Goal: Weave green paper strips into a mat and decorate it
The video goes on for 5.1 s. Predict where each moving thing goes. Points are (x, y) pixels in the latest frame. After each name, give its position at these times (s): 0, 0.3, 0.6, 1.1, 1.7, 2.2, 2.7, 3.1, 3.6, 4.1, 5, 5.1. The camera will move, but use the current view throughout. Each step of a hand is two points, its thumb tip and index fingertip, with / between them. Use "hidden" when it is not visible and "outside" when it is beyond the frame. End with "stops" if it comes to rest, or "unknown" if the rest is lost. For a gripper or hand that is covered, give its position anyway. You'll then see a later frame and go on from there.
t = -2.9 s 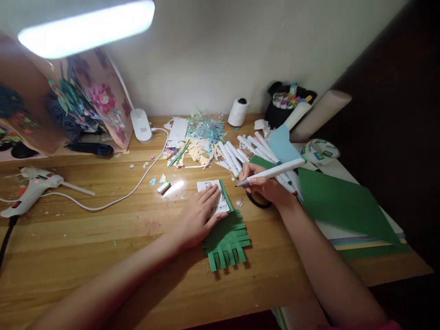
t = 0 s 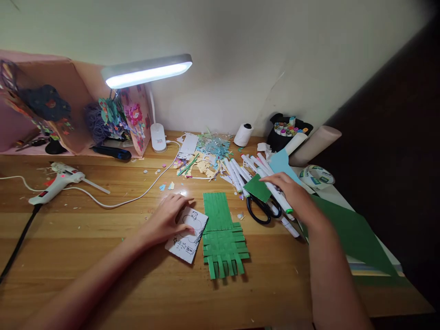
white marker with green end: (278, 195) (284, 202) hidden hidden hidden hidden hidden hidden hidden hidden hidden hidden
white card with drawing: (187, 235) (182, 210) (191, 208) (171, 204) stops
green paper square: (217, 208) (217, 208) (217, 208) (219, 206) (174, 183) (182, 189) (182, 189) (182, 188) (181, 191) (183, 196) (186, 199) (186, 199)
black scissors: (260, 207) (260, 207) (258, 205) (260, 197) (208, 226) (205, 230) (205, 232) (205, 231) (206, 231) (204, 235) stops
left hand: (196, 229)/(196, 203) (176, 196)/(176, 191) (197, 200)/(194, 187) (213, 206)/(210, 200) (171, 186)/(172, 186) (178, 191)/(179, 189) (179, 191)/(179, 190) (180, 192)/(180, 191) (180, 191)/(183, 190) (194, 202)/(194, 212) (197, 206)/(189, 222) (198, 206)/(189, 223)
right hand: (275, 191)/(258, 183) (278, 187)/(271, 187) (260, 213)/(261, 207) (249, 200)/(252, 189) (232, 225)/(207, 236) (222, 228)/(205, 241) (226, 228)/(206, 241) (224, 230)/(209, 241) (219, 233)/(212, 244) (219, 235)/(206, 246) (215, 233)/(206, 248) (215, 233)/(206, 248)

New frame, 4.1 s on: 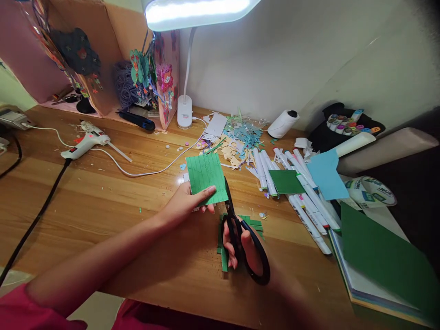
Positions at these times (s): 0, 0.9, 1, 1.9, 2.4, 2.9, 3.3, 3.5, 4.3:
green paper square: (207, 179) (210, 182) (210, 183) (217, 191) (220, 196) (221, 199) (223, 200) (223, 200) (202, 181)
black scissors: (237, 232) (236, 232) (236, 232) (240, 228) (243, 228) (243, 225) (249, 217) (253, 206) (275, 184)
left hand: (220, 188)/(215, 199) (222, 193)/(210, 208) (223, 194)/(210, 209) (226, 203)/(212, 217) (230, 209)/(218, 220) (230, 213)/(224, 220) (230, 212)/(220, 225) (231, 212)/(220, 220) (197, 179)/(187, 180)
right hand: (245, 231)/(223, 236) (238, 226)/(222, 237) (238, 227)/(222, 237) (242, 223)/(228, 241) (245, 225)/(230, 247) (243, 220)/(234, 245) (244, 209)/(238, 230) (244, 199)/(246, 210) (277, 190)/(279, 190)

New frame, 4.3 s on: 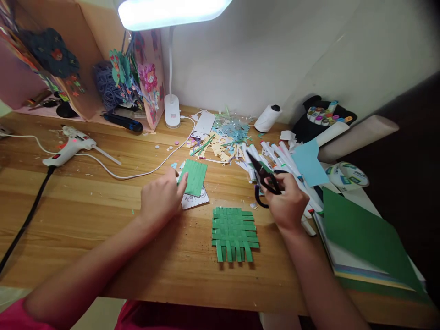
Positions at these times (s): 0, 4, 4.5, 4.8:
green paper square: (192, 178) (186, 169) stops
left hand: (188, 176)/(179, 179) (208, 179)/(201, 188) stops

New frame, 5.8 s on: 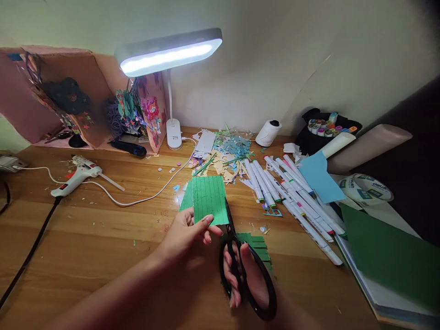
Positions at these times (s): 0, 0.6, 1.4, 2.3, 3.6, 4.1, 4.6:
green paper square: (187, 198) (187, 198) (187, 198) (187, 198) (187, 198) (196, 200) (219, 202)
green paper square: (210, 200) (214, 206) (217, 210) (223, 217) (228, 213) (238, 201) (233, 204)
black scissors: (238, 255) (239, 254) (242, 247) (248, 247) (258, 222) (268, 212) (257, 219)
left hand: (219, 216)/(209, 220) (221, 220)/(212, 224) (226, 227)/(214, 230) (232, 234)/(223, 240) (224, 221)/(221, 233) (197, 208)/(187, 195) (212, 219)/(215, 226)
right hand: (241, 244)/(223, 264) (243, 238)/(223, 258) (245, 229)/(225, 253) (252, 229)/(228, 263) (238, 220)/(241, 230) (247, 210)/(252, 219) (238, 220)/(241, 223)

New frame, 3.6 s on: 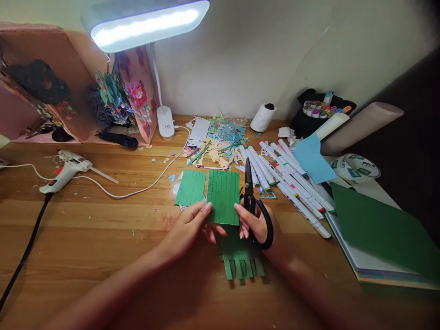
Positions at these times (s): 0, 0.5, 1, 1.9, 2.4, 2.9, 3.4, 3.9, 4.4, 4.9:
white card with drawing: hidden (199, 209) (199, 209) (203, 213) (165, 168) hidden hidden hidden hidden hidden
green paper square: (190, 188) (192, 188) (213, 186) (228, 216) (290, 173) (292, 173) hidden hidden hidden hidden
green paper square: (223, 197) (233, 186) (227, 188) (226, 189) (290, 161) (291, 168) (294, 175) stops
black scissors: (252, 204) (263, 194) (251, 200) (257, 197) (311, 172) (305, 172) (310, 186) stops
white hot glue gun: (69, 169) (69, 169) (69, 169) (69, 169) (69, 169) (67, 170) (81, 167) (200, 193) (194, 193) (276, 248)
thin green paper strip: hidden hidden hidden hidden (237, 202) (237, 202) (237, 202) (236, 205) (243, 197) (251, 190)
left hand: (219, 205)/(218, 217) (193, 196)/(182, 184) (208, 205)/(212, 211) (208, 194)/(207, 192) (149, 178)/(147, 177) (66, 182)/(54, 184) (79, 185)/(65, 186) (193, 224)/(186, 225) (190, 224)/(180, 227) (253, 291)/(248, 281)
right hand: (233, 204)/(237, 213) (242, 194)/(247, 202) (233, 204)/(236, 207) (234, 205)/(245, 207) (291, 169)/(296, 171) (302, 176)/(310, 177) (281, 202)/(281, 203) (246, 206)/(233, 195) (242, 186)/(236, 184) (266, 259)/(250, 253)

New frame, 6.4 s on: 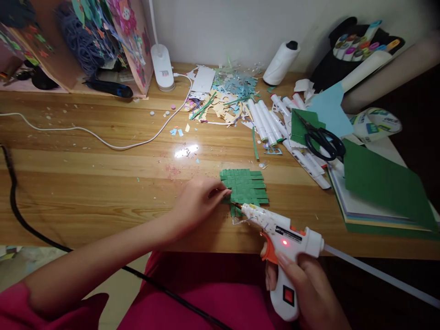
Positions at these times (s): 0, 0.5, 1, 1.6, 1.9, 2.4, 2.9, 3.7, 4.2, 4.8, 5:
white hot glue gun: (283, 238) (276, 233) (274, 231) (275, 231) (283, 233) (294, 231) (302, 228) hidden hidden (283, 208) (225, 188)
left hand: (228, 192)/(225, 198) (228, 194)/(224, 199) (228, 195)/(224, 200) (229, 196)/(225, 201) (230, 197)/(226, 201) (229, 203)/(226, 207) (227, 211)/(226, 213) (238, 189)/(242, 196) (239, 199)/(240, 209) (244, 253)/(236, 232) (211, 238)/(213, 219)
right hand: (273, 247)/(272, 284) (270, 242)/(269, 266) (270, 240)/(267, 264) (269, 240)/(272, 261) (276, 242)/(275, 270) (282, 240)/(267, 244) (289, 236)/(274, 242) unknown

